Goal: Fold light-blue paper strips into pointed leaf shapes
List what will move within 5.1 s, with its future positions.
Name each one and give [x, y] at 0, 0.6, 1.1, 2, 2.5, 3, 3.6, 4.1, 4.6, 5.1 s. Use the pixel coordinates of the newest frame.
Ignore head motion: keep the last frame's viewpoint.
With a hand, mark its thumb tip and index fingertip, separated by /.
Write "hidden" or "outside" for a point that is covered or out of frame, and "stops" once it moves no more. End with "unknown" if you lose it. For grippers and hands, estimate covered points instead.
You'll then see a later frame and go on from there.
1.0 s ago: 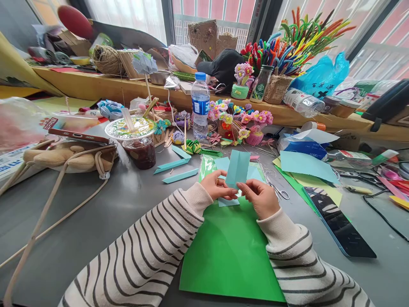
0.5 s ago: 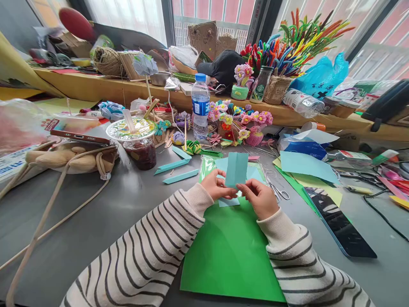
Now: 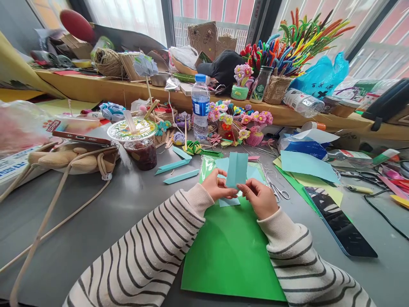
light-blue creased paper strip: [237, 170] [235, 171] [231, 168] [223, 169] stops
left hand: [240, 193]/[227, 177] [241, 193]/[229, 177] [239, 189]/[225, 174] [236, 183]/[223, 170] [235, 181]/[221, 170] [235, 182]/[223, 170] [235, 182]/[223, 170] [233, 181]/[220, 170] [235, 183]/[224, 170] [237, 185]/[229, 180]
right hand: [239, 185]/[245, 194] [239, 185]/[244, 195] [244, 181]/[240, 191] [236, 187]/[234, 190] [236, 188]/[234, 193] [234, 189]/[234, 194] [232, 188]/[235, 195] [233, 191]/[231, 193] [234, 191]/[232, 193] [233, 190]/[232, 195]

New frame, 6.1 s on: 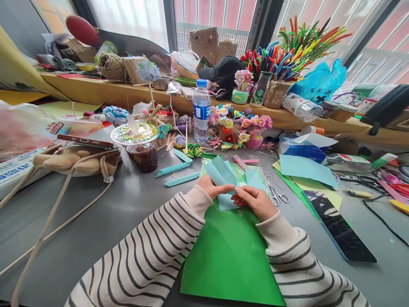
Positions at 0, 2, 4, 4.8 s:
light-blue creased paper strip: [221, 174] [222, 172] [228, 179] [234, 200]
right hand: [236, 189]/[233, 194] [236, 191]/[233, 195] [241, 185]/[241, 191] [243, 185]/[245, 183]

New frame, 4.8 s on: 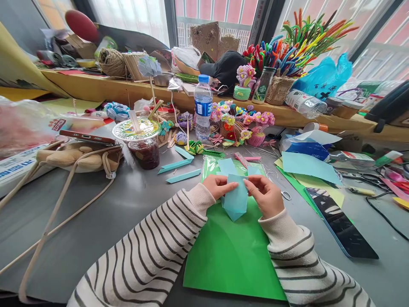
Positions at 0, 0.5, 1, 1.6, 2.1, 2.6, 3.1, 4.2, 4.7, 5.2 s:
light-blue creased paper strip: [235, 197] [237, 198] [234, 199] [233, 199] [231, 200] [230, 201] [230, 203] [232, 200] [232, 205] [232, 207]
left hand: [240, 185]/[239, 188] [239, 181]/[232, 192] [238, 178]/[230, 189] [237, 178]/[234, 185] [237, 177]/[232, 187] [238, 180]/[233, 186] [239, 182]/[233, 187] [242, 188]/[236, 189] [244, 194]/[235, 194] [244, 195]/[238, 194]
right hand: [245, 182]/[246, 180] [248, 186]/[242, 180] [246, 189]/[238, 183] [245, 190]/[236, 185] [243, 192]/[233, 188] [244, 192]/[233, 188] [240, 186]/[243, 200] [242, 185]/[243, 189] [243, 184]/[246, 192] [242, 185]/[250, 198]

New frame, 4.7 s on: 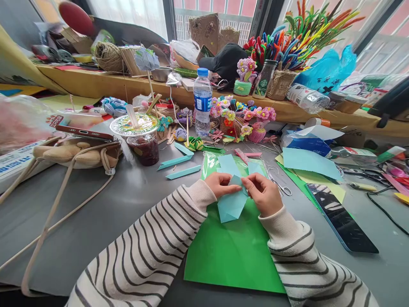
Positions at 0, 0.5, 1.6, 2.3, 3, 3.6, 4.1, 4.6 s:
light-blue creased paper strip: [232, 200] [232, 203] [233, 203] [232, 199] [225, 193] [227, 196] [227, 194] [241, 169]
left hand: [244, 190]/[235, 190] [244, 190]/[238, 190] [245, 191]/[234, 192] [243, 185]/[235, 184] [233, 173]/[228, 175] [237, 176]/[232, 178] [236, 173]/[231, 176] [226, 158]/[232, 165]
right hand: [243, 180]/[246, 188] [242, 181]/[251, 193] [240, 182]/[248, 195] [243, 182]/[241, 185] [240, 187]/[237, 188] [239, 186]/[237, 188] [242, 183]/[239, 184] [251, 174]/[253, 176]

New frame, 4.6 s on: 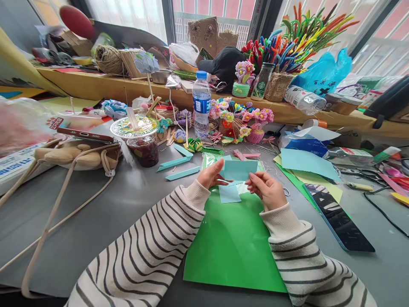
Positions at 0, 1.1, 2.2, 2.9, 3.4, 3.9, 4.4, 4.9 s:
light-blue creased paper strip: [239, 170] [231, 166] [239, 167] stops
left hand: [224, 159]/[230, 166] [238, 177]/[234, 179] [239, 183]/[233, 184] [242, 189]/[229, 185] [240, 189]/[230, 181] [240, 189]/[230, 180] [240, 189]/[231, 177] [240, 189]/[228, 175]
right hand: [250, 175]/[252, 177] [251, 176]/[247, 173] [242, 183]/[240, 183] [241, 182]/[240, 181] [242, 180]/[251, 174] [240, 181]/[242, 188] stops

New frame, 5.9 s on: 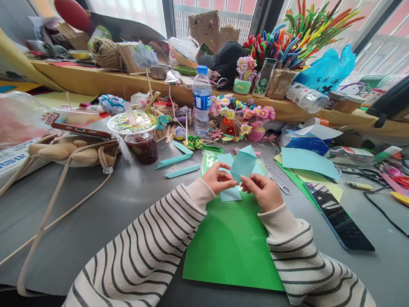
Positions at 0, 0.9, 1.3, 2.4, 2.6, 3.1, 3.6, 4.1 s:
light-blue creased paper strip: [243, 165] [242, 167] [232, 165] [228, 165] stops
left hand: [240, 184]/[229, 170] [238, 176]/[231, 175] [239, 180]/[233, 179] [239, 178]/[235, 182] [239, 178]/[235, 182] [237, 176]/[232, 184] stops

